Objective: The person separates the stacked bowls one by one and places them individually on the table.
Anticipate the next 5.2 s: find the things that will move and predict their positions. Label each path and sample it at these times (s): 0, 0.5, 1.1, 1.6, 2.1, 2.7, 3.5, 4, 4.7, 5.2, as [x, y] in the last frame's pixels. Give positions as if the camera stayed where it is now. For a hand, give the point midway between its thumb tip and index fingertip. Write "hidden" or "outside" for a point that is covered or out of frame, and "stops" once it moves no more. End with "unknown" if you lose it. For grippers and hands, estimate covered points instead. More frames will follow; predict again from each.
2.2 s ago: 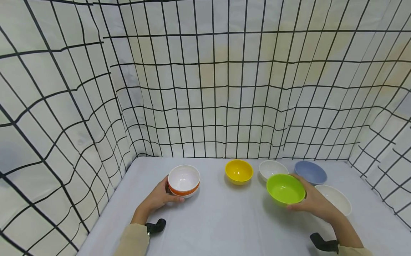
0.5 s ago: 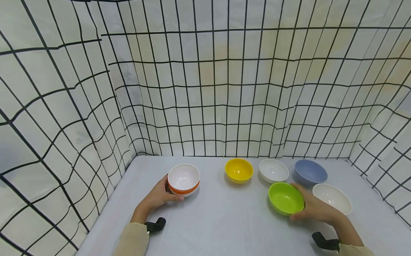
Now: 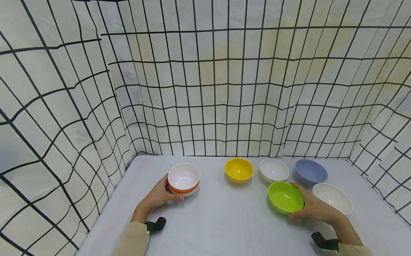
right hand: [279, 197] [278, 197] [278, 197] [278, 197] [278, 196] [278, 191] [261, 185] [236, 191] [197, 182] [183, 172]

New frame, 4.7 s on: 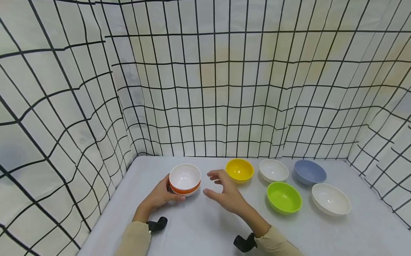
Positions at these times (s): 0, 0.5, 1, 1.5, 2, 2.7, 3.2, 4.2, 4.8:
white bowl: [185, 177] [185, 177] [184, 177] [184, 177] [185, 177] [185, 176] [186, 175] [192, 172] [197, 168]
right hand: [198, 182] [184, 172] [179, 174] [180, 176] [179, 176] [179, 176] [180, 173] [187, 171] [192, 168]

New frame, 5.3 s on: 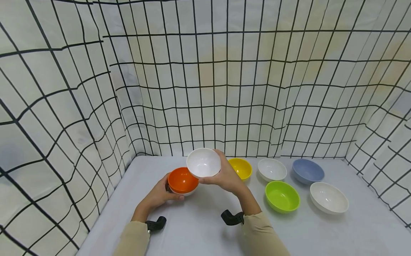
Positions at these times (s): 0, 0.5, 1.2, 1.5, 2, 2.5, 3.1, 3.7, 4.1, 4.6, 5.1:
white bowl: [204, 164] [214, 168] [224, 179] [226, 184] [228, 186] [229, 189] [232, 193] [235, 196] stops
right hand: [198, 163] [207, 168] [217, 179] [220, 183] [222, 185] [223, 187] [225, 192] [228, 195] [230, 194] stops

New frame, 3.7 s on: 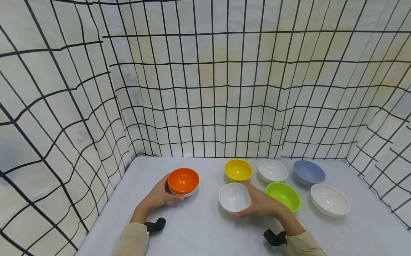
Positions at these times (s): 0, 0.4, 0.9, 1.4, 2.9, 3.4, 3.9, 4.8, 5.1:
white bowl: [186, 196] [186, 195] [186, 196] hidden hidden [186, 196] [184, 196] [180, 196] [178, 195]
right hand: [228, 196] [230, 196] [231, 195] [232, 196] [236, 195] [231, 184] [213, 185] [183, 180] [182, 181]

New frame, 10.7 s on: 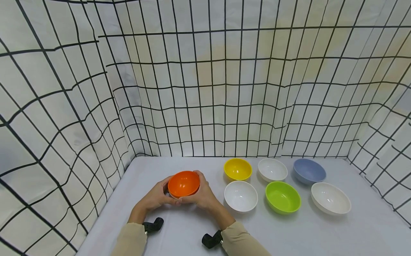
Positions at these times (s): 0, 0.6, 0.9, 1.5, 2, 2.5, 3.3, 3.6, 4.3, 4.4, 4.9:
orange bowl: [184, 184] [185, 181] [187, 175] [193, 173] [193, 185] [192, 198] stops
white bowl: [174, 197] [176, 197] [179, 193] [179, 188] [179, 176] [190, 174] [194, 172] stops
left hand: [175, 187] [175, 187] [174, 186] [175, 185] [176, 182] [178, 176] [184, 173] stops
right hand: [179, 183] [180, 178] [181, 174] [186, 172] [187, 184] [186, 194] [188, 198] stops

